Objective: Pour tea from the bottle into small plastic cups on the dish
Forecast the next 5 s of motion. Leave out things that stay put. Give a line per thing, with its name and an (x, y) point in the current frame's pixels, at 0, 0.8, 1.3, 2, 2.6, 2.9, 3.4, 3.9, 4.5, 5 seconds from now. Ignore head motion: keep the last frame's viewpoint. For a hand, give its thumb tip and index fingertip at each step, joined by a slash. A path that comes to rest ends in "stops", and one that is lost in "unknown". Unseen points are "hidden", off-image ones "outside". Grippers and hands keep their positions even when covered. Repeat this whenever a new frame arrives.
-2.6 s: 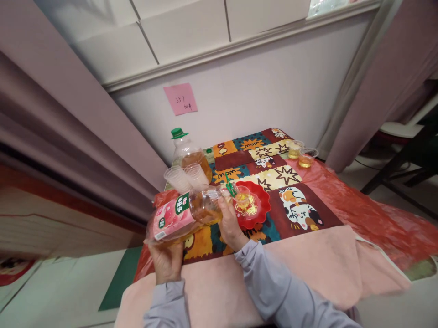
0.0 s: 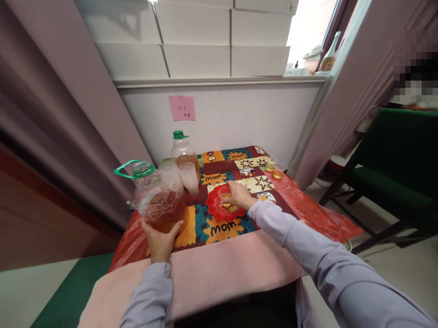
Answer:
small clear plastic cup: (227, 199) (269, 170) (286, 178) stops
small clear plastic cup: hidden hidden hidden hidden (188, 174) (188, 173) (217, 177) (230, 201) stops
right hand: (221, 202)/(225, 188) (262, 177)/(271, 169) (281, 176)/(293, 171) (214, 171)/(214, 172) (189, 175)/(190, 178) (189, 177)/(192, 177) (217, 180)/(219, 182) (229, 202)/(226, 196) (220, 201)/(227, 185) (129, 199)/(157, 169)

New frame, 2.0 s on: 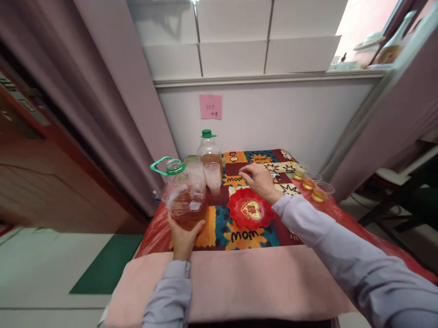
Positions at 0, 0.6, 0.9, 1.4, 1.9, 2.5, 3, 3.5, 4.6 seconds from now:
large tea bottle with pink label and green handle: (185, 198) (187, 197) (187, 198) (186, 197) (185, 196) (185, 196) (183, 197) (199, 197) (218, 200)
small clear plastic cup: hidden (213, 172) (213, 171) (243, 179) (253, 205) stops
left hand: (204, 220)/(172, 207) (204, 221)/(172, 207) (203, 221)/(171, 208) (204, 220)/(171, 207) (204, 220)/(172, 206) (202, 219)/(175, 207) (200, 218)/(179, 208) (171, 216)/(182, 207) (185, 209)/(193, 204)
right hand: (241, 172)/(240, 173) (214, 173)/(215, 176) (214, 176)/(216, 175) (244, 183)/(245, 185) (252, 206)/(250, 200) (246, 206)/(254, 189) (161, 193)/(187, 165) (188, 195)/(207, 175) (231, 194)/(230, 195)

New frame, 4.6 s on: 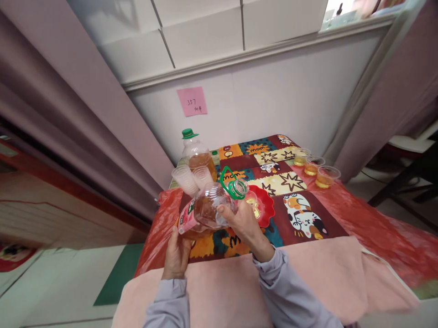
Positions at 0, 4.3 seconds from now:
large tea bottle with pink label and green handle: (209, 208) (195, 216)
left hand: (175, 223)/(186, 214) (162, 228)/(168, 215)

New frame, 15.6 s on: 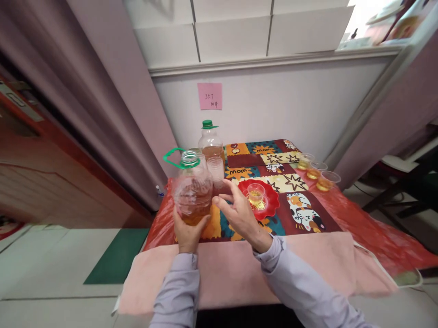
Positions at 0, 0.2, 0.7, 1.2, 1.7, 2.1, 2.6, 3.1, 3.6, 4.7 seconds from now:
large tea bottle with pink label and green handle: (192, 190) (186, 191) (184, 189) (184, 189) (184, 189) (183, 189) (187, 192) stops
small clear plastic cup: (256, 195) (256, 195) (254, 192) (298, 185) (341, 192) (337, 191) (341, 196) stops
right hand: (213, 197)/(220, 179) (245, 191)/(250, 180) (252, 196)/(256, 184) (293, 183)/(301, 176) (335, 190)/(350, 185) (330, 191)/(352, 183) (261, 173)/(259, 173) (216, 168)/(214, 171) (218, 168)/(219, 169) (219, 168)/(219, 167)

